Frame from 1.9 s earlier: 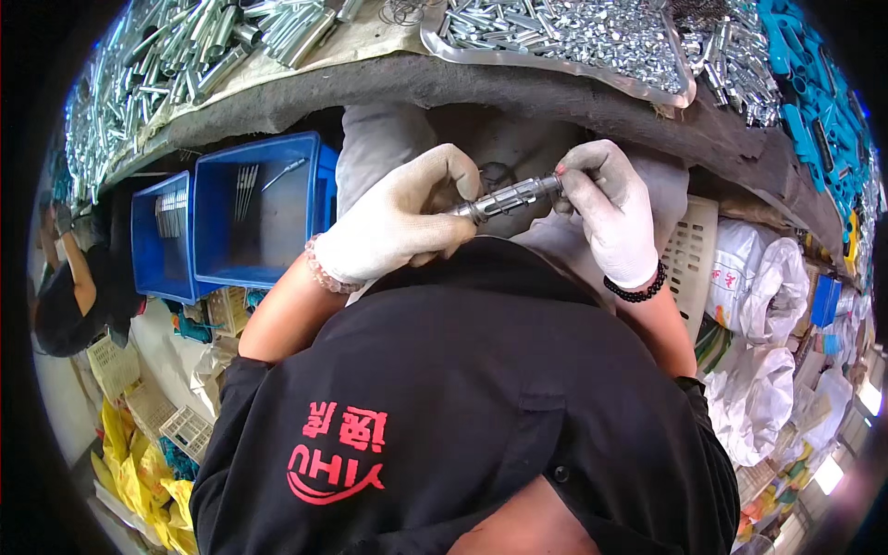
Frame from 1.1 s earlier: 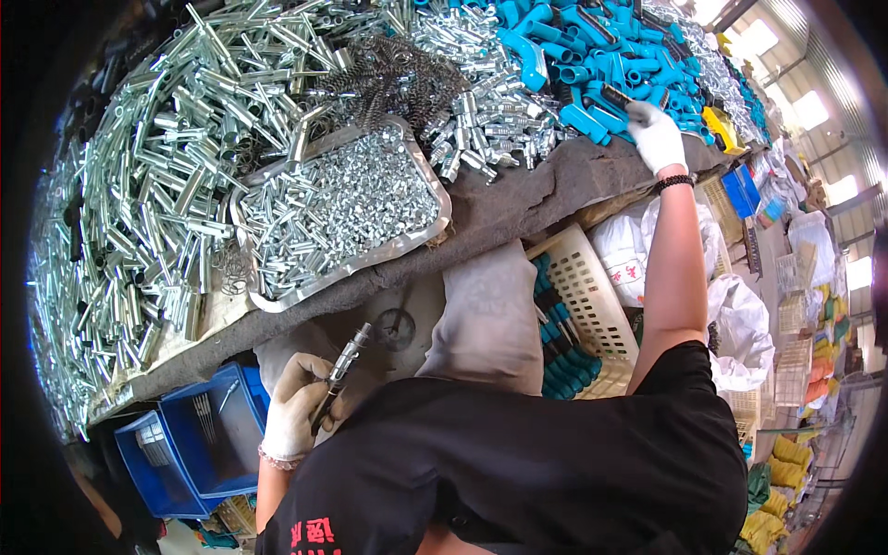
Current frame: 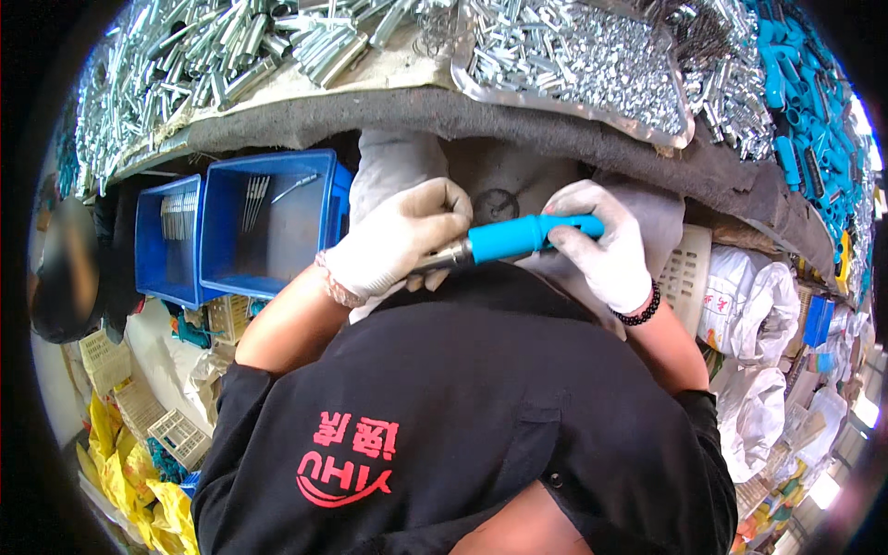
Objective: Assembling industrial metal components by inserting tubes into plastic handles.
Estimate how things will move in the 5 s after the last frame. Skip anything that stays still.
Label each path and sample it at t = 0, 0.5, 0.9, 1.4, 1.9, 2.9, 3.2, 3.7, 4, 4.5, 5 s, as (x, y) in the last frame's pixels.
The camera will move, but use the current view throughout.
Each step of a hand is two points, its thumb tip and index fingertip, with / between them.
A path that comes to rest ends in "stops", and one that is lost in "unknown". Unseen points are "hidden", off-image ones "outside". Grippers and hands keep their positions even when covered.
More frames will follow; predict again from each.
steel barrel assembly: (455, 255) (433, 268) (420, 255) (407, 249) (402, 259) hidden hidden hidden hidden (464, 240) (513, 185)
teal slotted plastic sleeve: (534, 233) (496, 217) (479, 176) (462, 177) (470, 187) (476, 213) (494, 222) (519, 232) (508, 234) (530, 142) (529, 75)
small steel pin: hidden hidden hidden (480, 168) (520, 148) hidden hidden hidden hidden hidden hidden
left hand: (466, 223)/(468, 225) (501, 241)/(512, 219) (468, 202)/(487, 189) (453, 191)/(476, 199) (446, 206)/(469, 219) (476, 226)/(505, 202) (495, 242)/(515, 213) (507, 265)/(504, 237) (497, 275)/(505, 248) (509, 118)/(543, 166) (504, 58)/(561, 109)
right hand: (551, 232)/(555, 215) (513, 203)/(516, 182) (529, 25)/(521, 19) (501, 167)/(502, 151) (537, 144)/(533, 135) (511, 222)/(511, 211) (515, 237)/(515, 211) (532, 267)/(523, 235) (526, 246)/(519, 224) (565, 207)/(587, 155) (507, 215)/(499, 211)

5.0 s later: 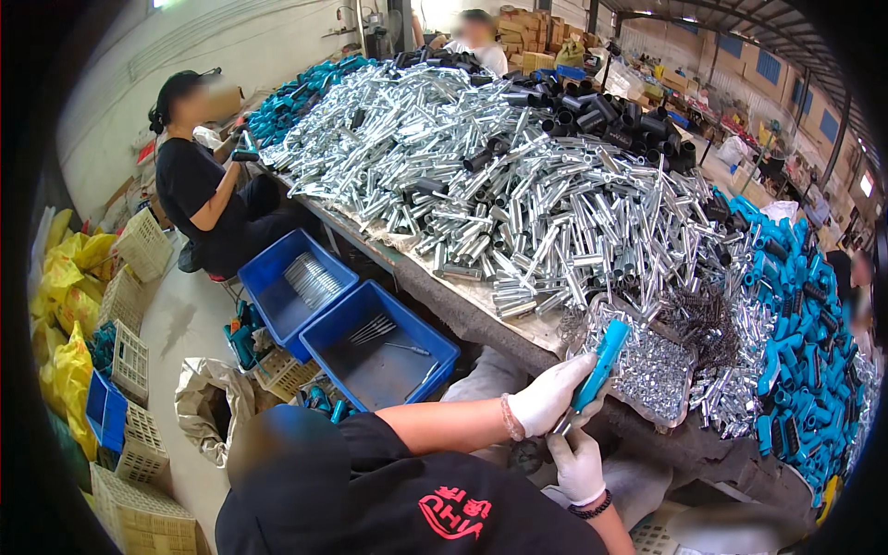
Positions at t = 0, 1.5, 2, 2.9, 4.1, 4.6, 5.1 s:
steel barrel assembly: (568, 419) (548, 426) (523, 429) (526, 436) (527, 401) (497, 410) (512, 383)
teal slotted plastic sleeve: (601, 366) (596, 378) (564, 385) (580, 384) (539, 340) (523, 358) (553, 354)
left hand: (594, 354)/(608, 387) (583, 372)/(595, 363) (568, 377)/(570, 392) (566, 357)/(590, 392) (528, 320)/(554, 340) (511, 344)/(528, 367) (552, 339)/(554, 364)
right hand: (555, 435)/(549, 434) (589, 392)/(599, 389) (629, 383)/(635, 382) (586, 398)/(594, 392) (652, 404)/(661, 396) (719, 269)/(731, 260) (688, 298)/(692, 284)

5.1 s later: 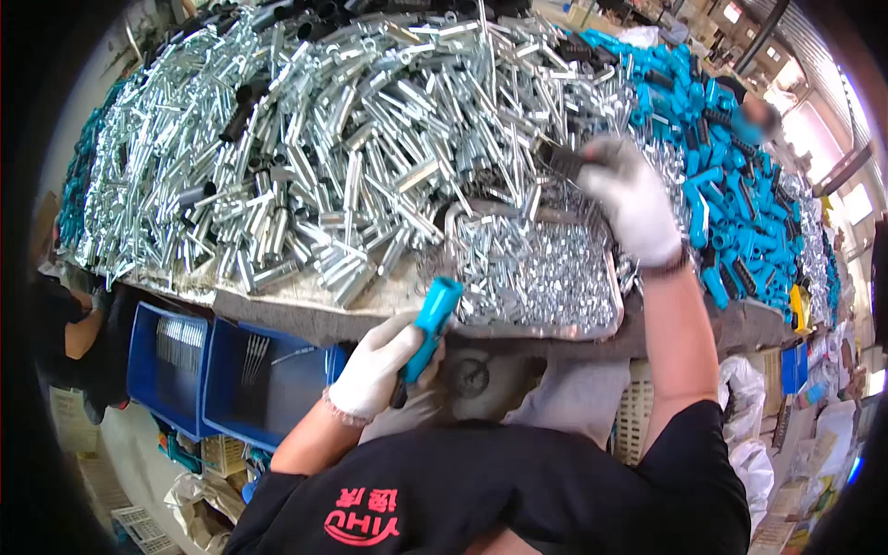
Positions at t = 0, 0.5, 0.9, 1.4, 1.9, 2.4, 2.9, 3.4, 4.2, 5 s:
steel barrel assembly: (401, 393) (417, 413) (430, 428) (445, 445) (441, 440) (441, 442) hidden hidden hidden hidden
teal slotted plastic sleeve: (430, 329) (517, 404) (495, 420) (473, 418) (468, 410) (467, 412) (490, 399) (455, 382) (433, 428) (458, 415)
black grip sleeve: (562, 161) (554, 358) (522, 383) (499, 382) (494, 372) (493, 372) (521, 393) (483, 363) (470, 429) (489, 409)
teal pistol-grip handle: hidden hidden hidden hidden hidden hidden hidden (717, 184) (557, 408) (581, 370)
thin dark spring: hidden hidden hidden hidden hidden (641, 254) (591, 290) (515, 336) hidden hidden
left hand: (417, 321)/(439, 329) (538, 378)/(534, 361) (509, 410)/(513, 377) (496, 401)/(504, 379) (490, 389)/(497, 373) (489, 390)/(494, 379) (524, 430)/(522, 375) (480, 391)/(475, 352) (463, 456)/(469, 417) (483, 438)/(480, 393)
right hand: (585, 177)/(583, 155) (544, 370)/(559, 325) (527, 396)/(531, 365) (641, 218)/(652, 214) (635, 231)/(645, 201) (653, 231)/(661, 218) (550, 384)/(568, 366) (700, 197)/(713, 194) (576, 419)/(555, 393) (588, 392)/(616, 333)

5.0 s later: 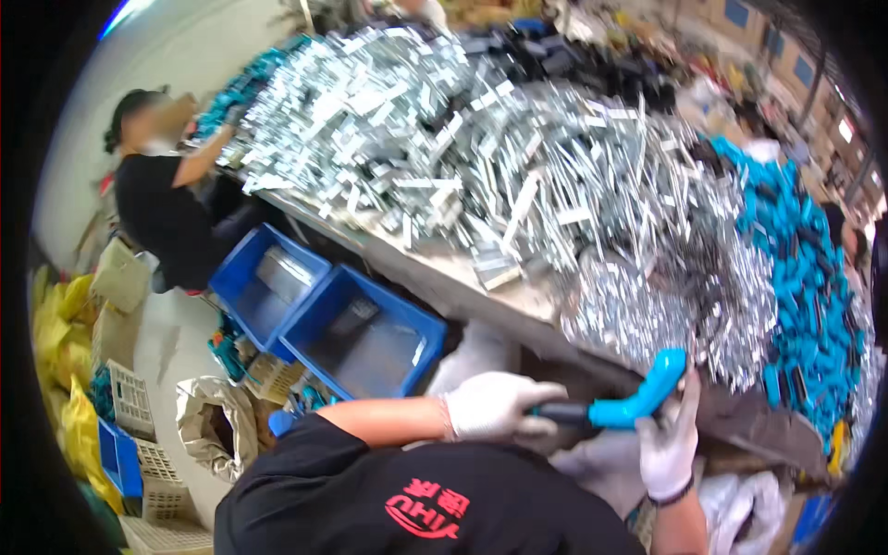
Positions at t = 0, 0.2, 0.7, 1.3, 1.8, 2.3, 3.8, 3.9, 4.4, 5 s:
teal slotted plastic sleeve: (534, 409) (530, 413) (555, 423) (540, 436) (522, 428) (518, 390) stops
black grip sleeve: (562, 412) (559, 417) (583, 428) (568, 445) (539, 435) (513, 368) (478, 366) stops
teal pistol-grip handle: (647, 398) (636, 410) (661, 420) (645, 452) (560, 448) (496, 309) (429, 347) stops
left hand: (548, 435)/(558, 398) (547, 434)/(562, 395) (569, 440)/(576, 415) (552, 448)/(567, 420) (534, 446)/(549, 418) (529, 401)/(533, 392) (528, 390)/(543, 377) (530, 394)/(545, 381) (531, 394)/(542, 384) (530, 396)/(540, 388)
right hand: (644, 426)/(681, 373) (643, 438)/(649, 401) (698, 397)/(694, 360) (692, 420)/(673, 397) (643, 437)/(639, 409) (735, 334)/(736, 313) (587, 424)/(595, 404) (583, 428)/(590, 414) (576, 436)/(582, 424) (572, 437)/(581, 429)

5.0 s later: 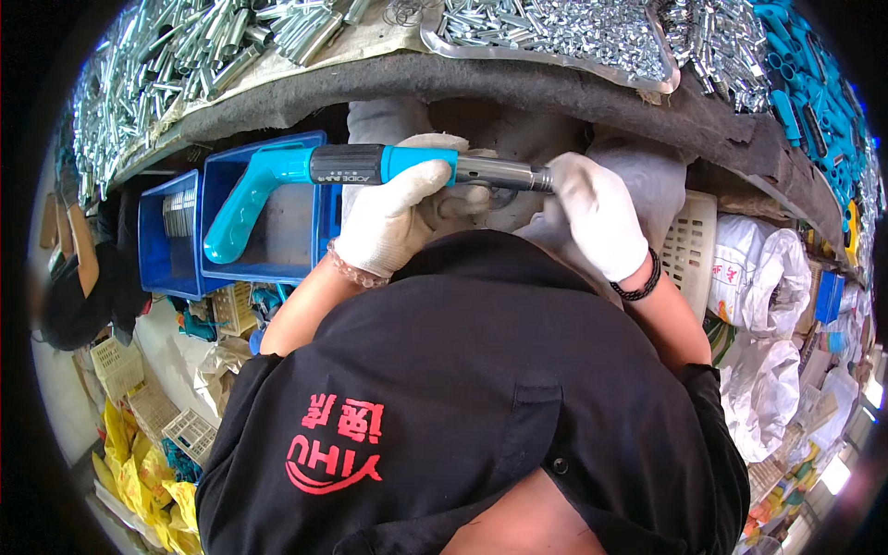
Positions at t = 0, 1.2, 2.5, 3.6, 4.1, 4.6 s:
steel barrel assembly: (488, 171) (508, 170) hidden hidden hidden hidden
teal slotted plastic sleeve: (418, 162) (538, 179) (505, 190) hidden (648, 275) (648, 275)
black grip sleeve: (347, 164) (560, 178) (526, 200) hidden (646, 295) (646, 295)
teal pistol-grip handle: (258, 179) (590, 174) (605, 205) (644, 319) (654, 328) (654, 328)
threaded steel nozzle: (544, 179) (494, 171) hidden hidden hidden hidden
left hand: (434, 161)/(455, 144) (477, 95)/(476, 85) (494, 200)/(513, 173) (482, 182)/(481, 134) (503, 162)/(497, 125) (489, 159)/(486, 123)
right hand: (535, 200)/(545, 185) (576, 172)/(580, 164) (608, 240)/(620, 227) (639, 323)/(638, 323) (598, 341)/(593, 332) (580, 344)/(578, 341)

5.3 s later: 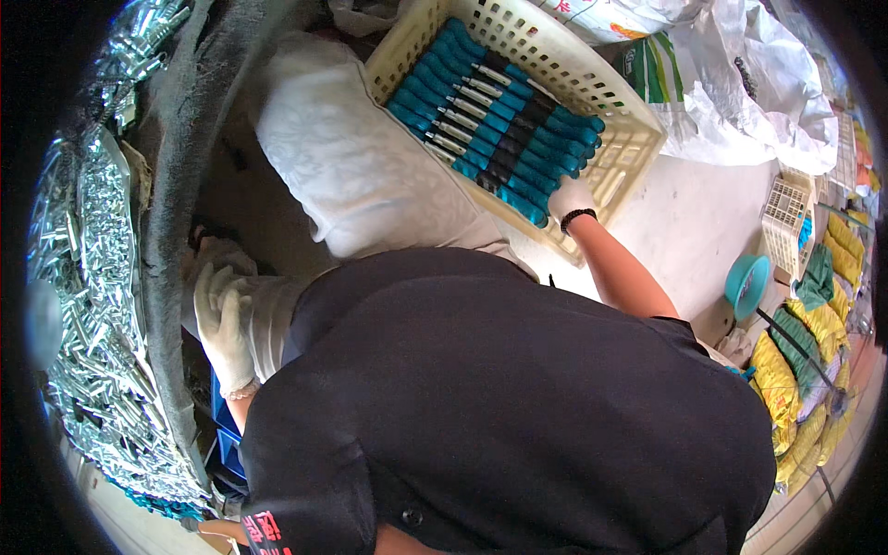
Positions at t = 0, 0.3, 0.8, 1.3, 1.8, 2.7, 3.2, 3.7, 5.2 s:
wide slotted steel tube: hidden hidden hidden hidden (154, 371) (220, 352) (231, 361) (205, 360) (230, 408)
narrow steel tube: hidden hidden hidden hidden (81, 325) (214, 334) (224, 333) hidden hidden
left hand: (231, 291)/(210, 265) (234, 291)/(210, 262) (242, 310)/(222, 280) (209, 390)/(185, 361) (153, 373)/(163, 365) (237, 371)/(220, 331) (226, 370)/(218, 344) (208, 386)/(210, 364) (244, 400)/(244, 398)
right hand: (560, 193)/(561, 178) (571, 171)/(569, 160) (495, 50)/(485, 20) (80, 215)/(76, 229) (95, 325)/(83, 304) (97, 252)/(90, 228) (75, 258)/(51, 241) (188, 343)/(159, 316) (264, 304)/(248, 297)

